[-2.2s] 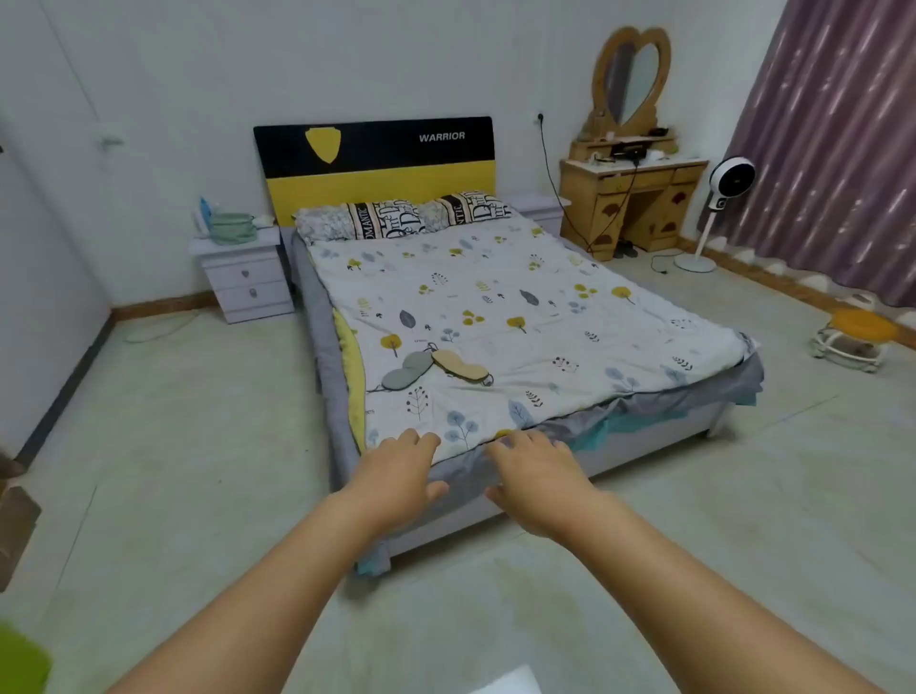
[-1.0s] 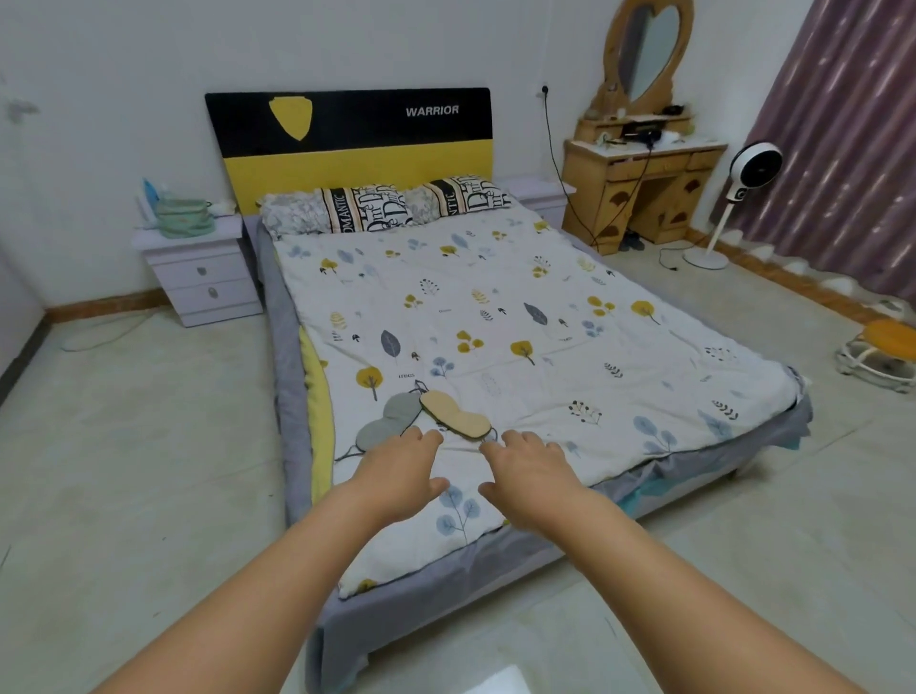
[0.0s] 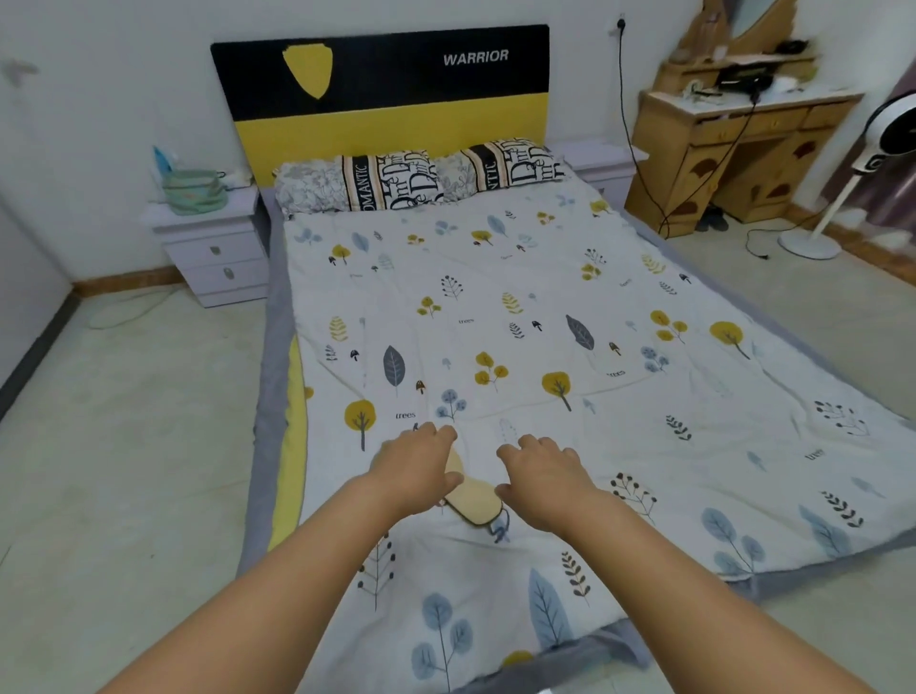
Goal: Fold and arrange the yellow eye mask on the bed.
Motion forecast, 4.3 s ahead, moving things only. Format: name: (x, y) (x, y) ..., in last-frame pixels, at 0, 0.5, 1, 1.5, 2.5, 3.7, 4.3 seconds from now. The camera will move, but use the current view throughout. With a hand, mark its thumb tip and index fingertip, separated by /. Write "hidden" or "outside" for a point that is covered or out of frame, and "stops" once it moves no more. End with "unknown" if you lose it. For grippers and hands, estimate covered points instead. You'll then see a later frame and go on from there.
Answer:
yellow and green eye mask: (471, 497) (471, 497) (471, 497) (455, 493) (498, 441) (503, 454) (553, 440)
left hand: (460, 471)/(449, 435) (463, 439)/(458, 418) (459, 469)/(452, 455) (451, 463)/(457, 443) (493, 428)/(494, 436) (496, 449)/(491, 433) (534, 429)/(530, 433)
right hand: (498, 479)/(505, 452) (497, 438)/(500, 430) (503, 475)/(498, 468) (471, 485)/(476, 470) (503, 434)/(508, 429) (505, 453)/(514, 433) (567, 429)/(571, 435)

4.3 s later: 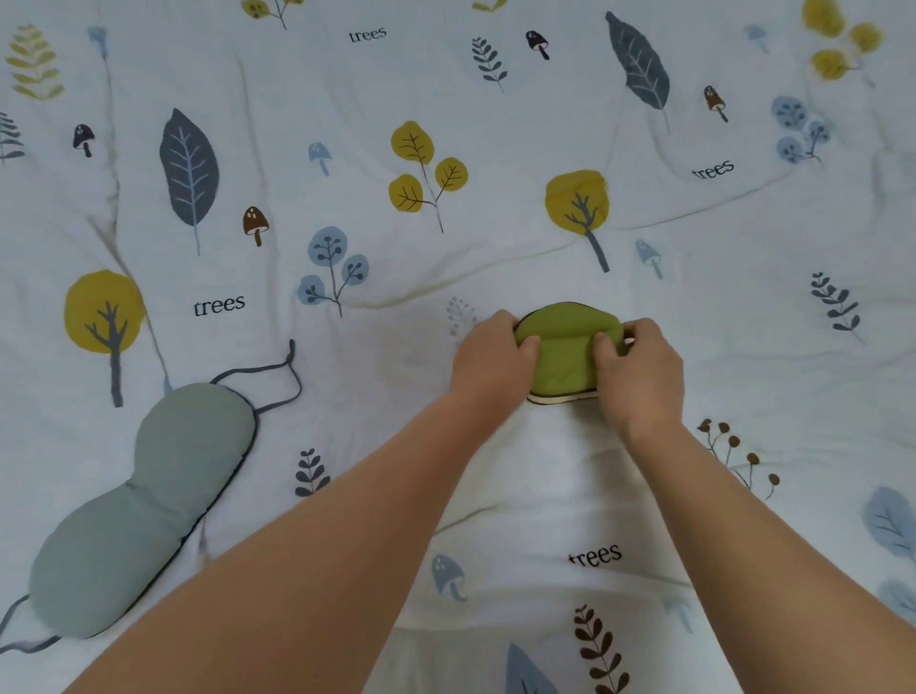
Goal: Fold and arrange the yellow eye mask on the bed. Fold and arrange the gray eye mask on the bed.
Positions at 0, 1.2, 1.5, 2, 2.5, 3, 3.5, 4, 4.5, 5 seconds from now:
yellow and green eye mask: (568, 352) (601, 347) stops
gray and pink eye mask: (146, 508) (146, 508) (123, 513) (170, 490) (292, 450) (234, 470) (345, 433) (349, 443) (366, 440) (466, 394)
left hand: (529, 332)/(518, 333) (205, 479)/(205, 482) (73, 521)/(75, 488) (136, 471)/(128, 477) (235, 444)/(235, 449) (246, 436)/(255, 426) (268, 430)/(270, 408) (354, 432)/(348, 382) (346, 406)/(331, 407) (437, 347)/(433, 346)
right hand: (605, 330)/(609, 335) (287, 452)/(292, 430) (199, 439)/(200, 386) (289, 428)/(282, 415) (379, 412)/(391, 396) (291, 443)/(250, 434) (383, 384)/(402, 383) (364, 427)/(378, 366) (392, 401)/(412, 378) (493, 354)/(505, 356)

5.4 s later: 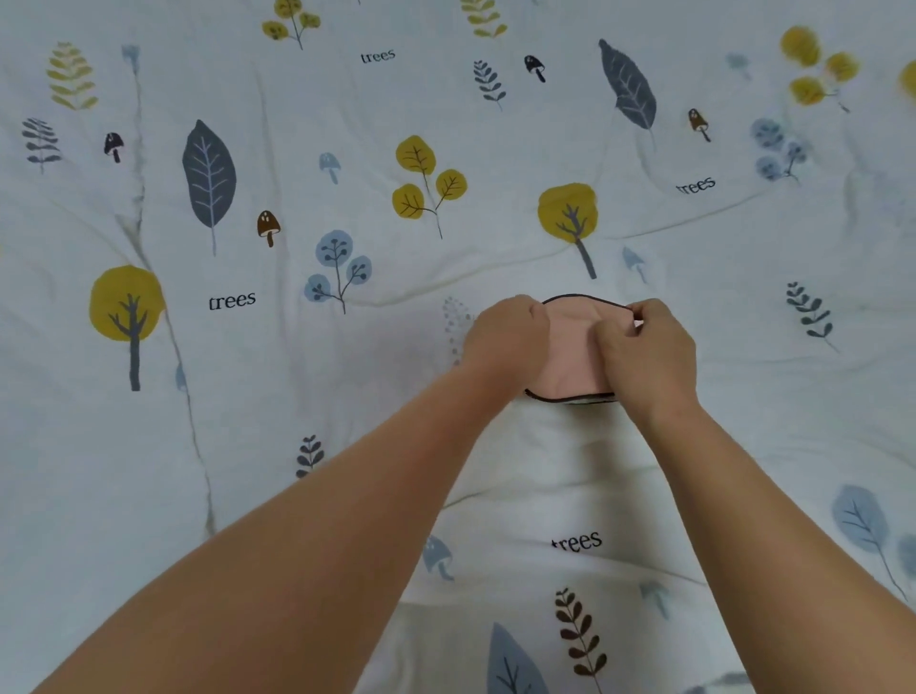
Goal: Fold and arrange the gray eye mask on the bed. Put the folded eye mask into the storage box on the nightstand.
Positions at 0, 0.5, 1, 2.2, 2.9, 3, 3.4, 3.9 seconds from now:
gray and pink eye mask: (572, 349) (571, 357) (554, 387) hidden hidden hidden hidden hidden
left hand: (524, 303)/(529, 327) (541, 321)/(526, 320) (528, 338)/(507, 356) unknown
right hand: (609, 324)/(614, 319) (592, 323)/(613, 306) (576, 342)/(585, 351) unknown

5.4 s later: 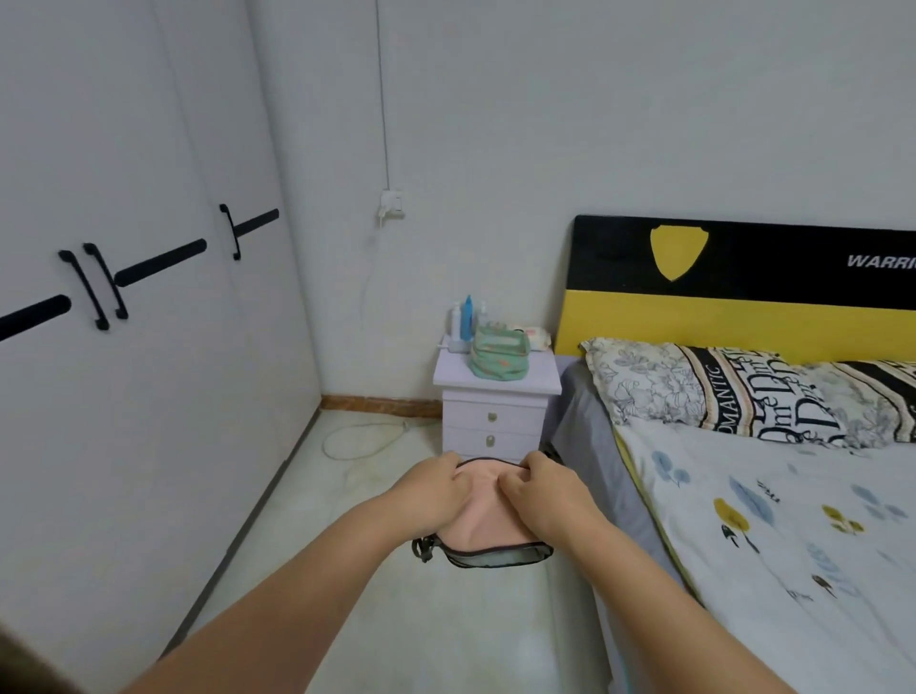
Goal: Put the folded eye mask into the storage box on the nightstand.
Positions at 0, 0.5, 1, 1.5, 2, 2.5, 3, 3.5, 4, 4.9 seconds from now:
gray and pink eye mask: (487, 511) (459, 391) (473, 340) (496, 311) (501, 296) (510, 306) (506, 326) (500, 353) (498, 366) (500, 349)
left hand: (461, 465)/(460, 470) (445, 360)/(445, 368) (463, 318)/(464, 325) (487, 293)/(489, 300) (495, 284)/(498, 288) (504, 293)/(504, 300) (502, 317)/(502, 323) (495, 344)/(495, 350) (492, 359)/(491, 365) (497, 340)/(496, 346)
right hand: (510, 467)/(515, 475) (475, 361)/(483, 371) (487, 319)/(493, 329) (506, 292)/(510, 302) (510, 282)/(513, 286) (517, 294)/(520, 300) (511, 316)/(514, 320) (506, 344)/(507, 350) (505, 358)/(505, 362) (502, 341)/(506, 346)

